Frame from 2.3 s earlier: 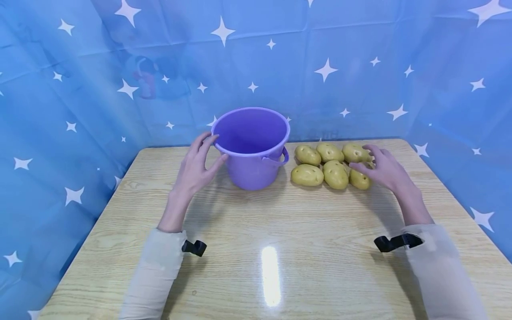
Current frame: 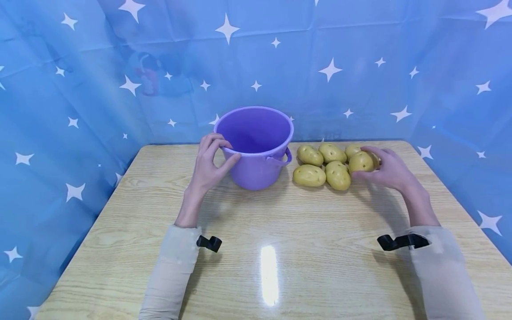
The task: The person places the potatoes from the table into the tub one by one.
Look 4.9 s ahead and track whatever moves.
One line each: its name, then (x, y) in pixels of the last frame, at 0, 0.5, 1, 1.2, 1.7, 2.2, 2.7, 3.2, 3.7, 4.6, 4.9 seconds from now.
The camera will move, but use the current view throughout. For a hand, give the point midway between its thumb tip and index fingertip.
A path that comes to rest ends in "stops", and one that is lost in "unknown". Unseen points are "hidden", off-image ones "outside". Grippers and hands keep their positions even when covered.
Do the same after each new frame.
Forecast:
yellow potato: (362, 164) (359, 155) (353, 147) (350, 143) (339, 133) (326, 125) (309, 118) (293, 117) (278, 125) (252, 147) (252, 147)
right hand: (364, 162) (363, 153) (355, 145) (353, 141) (341, 131) (328, 123) (311, 118) (294, 117) (279, 126) (280, 127) (286, 126)

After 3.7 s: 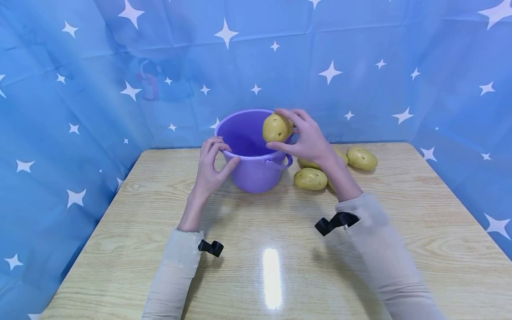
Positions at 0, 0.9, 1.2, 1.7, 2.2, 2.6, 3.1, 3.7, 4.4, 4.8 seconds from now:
yellow potato: (277, 129) (250, 152) stops
right hand: (278, 129) (279, 131) (285, 130) (304, 129) (318, 128) (329, 127) (342, 129) (356, 137) (361, 150) (363, 155)

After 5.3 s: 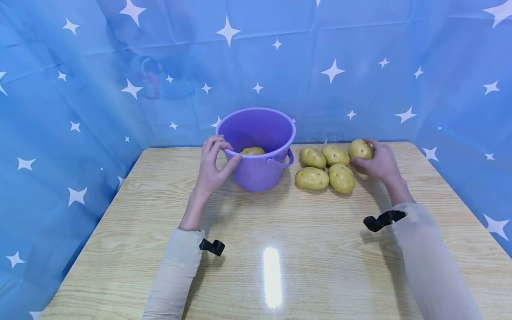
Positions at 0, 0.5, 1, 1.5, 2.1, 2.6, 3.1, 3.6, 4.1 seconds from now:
yellow potato: (361, 151) (358, 139) (349, 127) (332, 119) (309, 117) (291, 120) (276, 123) (270, 134) hidden
right hand: (365, 149) (364, 136) (355, 125) (340, 117) (316, 116) (295, 119) (279, 123) (275, 129) (282, 129)

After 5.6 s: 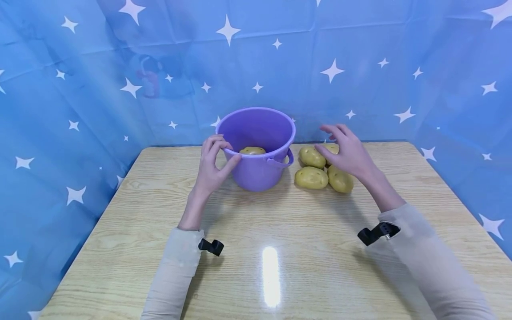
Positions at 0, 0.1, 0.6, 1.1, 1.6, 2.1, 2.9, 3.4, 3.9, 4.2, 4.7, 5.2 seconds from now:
yellow potato: (340, 180) (340, 180) (340, 180) (340, 180) (339, 177) (338, 175) (334, 157) (329, 144) (316, 133) (305, 127) (285, 125) (274, 126)
right hand: (325, 137) (327, 140) (338, 153) (341, 165) (339, 173) (340, 175) (339, 155) (334, 141) (322, 129) (311, 124) (290, 121) (278, 123)

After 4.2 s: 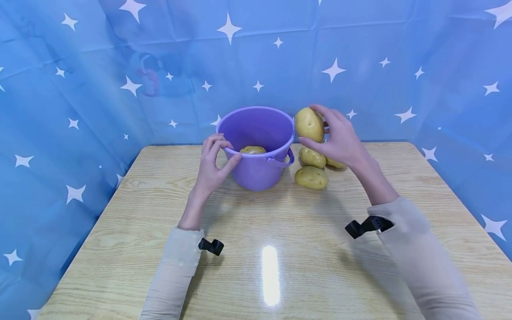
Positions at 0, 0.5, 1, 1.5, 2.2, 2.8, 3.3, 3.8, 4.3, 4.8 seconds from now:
yellow potato: (309, 126) (290, 124) (278, 125) (271, 132) hidden hidden hidden hidden hidden hidden
right hand: (312, 123) (291, 121) (279, 123) (273, 130) (288, 126) (307, 125) (320, 124) (332, 132) (338, 143) (337, 152)

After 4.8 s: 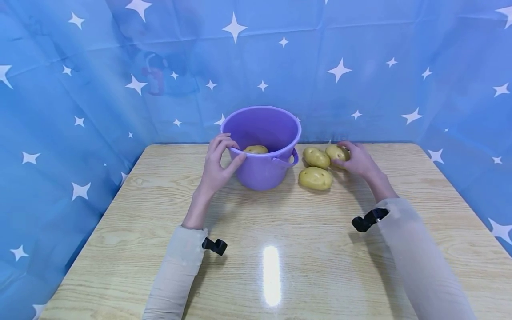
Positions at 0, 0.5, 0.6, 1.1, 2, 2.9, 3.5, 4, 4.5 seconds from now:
yellow potato: (338, 156) (337, 155) (338, 155) (340, 149) (336, 124) (311, 112) (286, 122) (269, 149) hidden
right hand: (341, 153) (341, 153) (342, 152) (346, 144) (342, 121) (316, 111) (289, 121) (287, 123) (300, 120)

